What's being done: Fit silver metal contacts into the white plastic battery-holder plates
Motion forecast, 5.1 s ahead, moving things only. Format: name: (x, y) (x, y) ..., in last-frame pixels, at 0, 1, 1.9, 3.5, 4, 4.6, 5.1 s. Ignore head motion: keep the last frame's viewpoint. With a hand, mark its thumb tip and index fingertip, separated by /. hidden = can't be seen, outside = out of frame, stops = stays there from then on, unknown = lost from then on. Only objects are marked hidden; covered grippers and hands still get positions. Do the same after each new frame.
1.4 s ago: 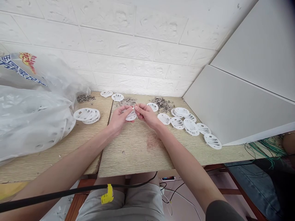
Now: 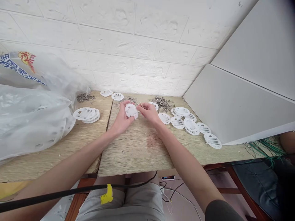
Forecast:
left hand: (136, 117)/(131, 102) (142, 118)/(139, 103) (142, 118)/(138, 104) unknown

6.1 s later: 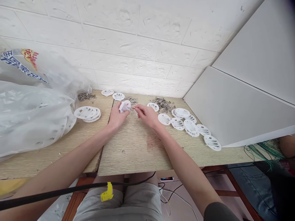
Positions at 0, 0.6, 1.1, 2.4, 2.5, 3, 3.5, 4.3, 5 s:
white round plastic battery-holder plate: (125, 107) (126, 107) (126, 107) (128, 110) (128, 110) (129, 110) (127, 106) (134, 113) (134, 122)
thin wooden stick: (134, 108) (134, 109) (133, 110) (133, 110) (133, 110) (134, 109) (134, 107) (142, 104) (138, 107)
left hand: (128, 111)/(128, 107) (130, 111)/(129, 109) (130, 111)/(129, 109) (130, 114)/(132, 110) (129, 113)/(132, 109) (129, 112)/(133, 108) (132, 106)/(131, 106) (135, 107)/(136, 104) (131, 118)/(130, 118)
right hand: (135, 108)/(132, 109) (134, 110)/(132, 111) (133, 110)/(132, 111) (133, 111)/(131, 113) (133, 111)/(132, 113) (132, 110)/(130, 112) (131, 108)/(132, 110) (136, 107)/(138, 106) (133, 110)/(134, 110)

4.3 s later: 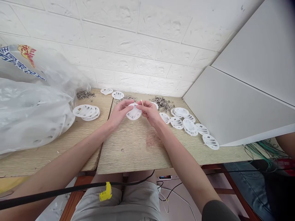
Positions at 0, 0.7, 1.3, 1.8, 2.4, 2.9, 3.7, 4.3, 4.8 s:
white round plastic battery-holder plate: (134, 112) (133, 121) (124, 134) (123, 134) (123, 136) (127, 132) (130, 128) (129, 119) (130, 117)
thin wooden stick: (142, 103) (138, 106) (139, 105) (138, 106) (156, 101) (159, 103) (157, 103) (137, 111) (139, 109)
small silver metal contact: hidden hidden hidden hidden hidden hidden (157, 98) (129, 110) (130, 107)
left hand: (135, 106)/(135, 102) (130, 116)/(130, 117) (123, 128)/(124, 130) (123, 129)/(126, 131) (124, 131)/(125, 132) (129, 130)/(129, 128) (133, 124)/(129, 123) (132, 112)/(131, 115) (130, 111)/(130, 112)
right hand: (136, 106)/(137, 105) (133, 109)/(133, 108) (135, 106)/(135, 107) (134, 107)/(134, 108) (155, 101)/(153, 101) (162, 105)/(158, 104) (157, 100)/(154, 100) (131, 111)/(129, 111) (134, 109)/(130, 108)

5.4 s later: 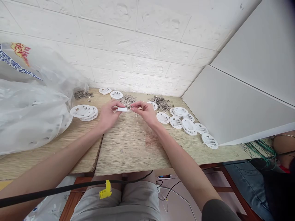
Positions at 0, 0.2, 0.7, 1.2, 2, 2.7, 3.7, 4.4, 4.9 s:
white round plastic battery-holder plate: (122, 109) (122, 110) (123, 111) (122, 111) (126, 111) (129, 115) (129, 120) stops
thin wooden stick: (140, 108) (138, 109) (136, 110) (135, 112) (136, 111) (136, 110) (135, 110) (139, 111) (139, 111)
left hand: (124, 109)/(125, 108) (121, 109)/(125, 109) (121, 109)/(126, 111) (121, 110)/(126, 111) (128, 111)/(129, 108) (135, 115)/(133, 113) (133, 112)/(132, 115) (132, 112)/(131, 113) (130, 110)/(129, 114)
right hand: (130, 109)/(130, 106) (128, 111)/(128, 108) (126, 111)/(126, 110) (126, 112)/(125, 113) (134, 104)/(133, 102) (132, 110)/(131, 111) (131, 114)/(133, 115) (129, 112)/(131, 113) (131, 112)/(133, 114)

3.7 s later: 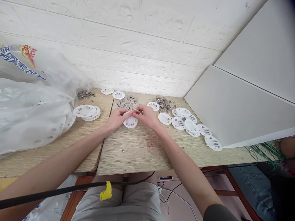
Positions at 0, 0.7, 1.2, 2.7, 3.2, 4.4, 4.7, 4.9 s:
left hand: (135, 113)/(134, 116) (134, 112)/(133, 114) (132, 110)/(131, 114) (134, 111)/(134, 113) (133, 111)/(132, 114) (133, 110)/(131, 111) (131, 112)/(130, 109) (129, 112)/(130, 110)
right hand: (133, 114)/(135, 115) (131, 112)/(132, 113) (133, 112)/(135, 114) (131, 111)/(133, 111) (133, 112)/(133, 113) (133, 110)/(134, 109) (132, 110)/(134, 112) (132, 110)/(134, 112)

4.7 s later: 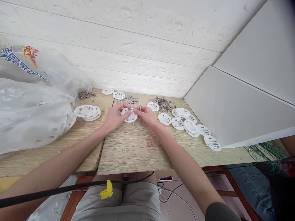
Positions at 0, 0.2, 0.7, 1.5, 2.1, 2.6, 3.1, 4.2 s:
thin wooden stick: (140, 107) (140, 108) (140, 109) (134, 111) (140, 105) (140, 106) (139, 106) (139, 109)
left hand: (132, 112)/(130, 109) (129, 112)/(131, 110) (129, 112)/(131, 113) (133, 113)/(129, 111) (114, 126)/(124, 127) (155, 189)/(157, 191) (161, 197)/(164, 191) (123, 198)/(124, 202)

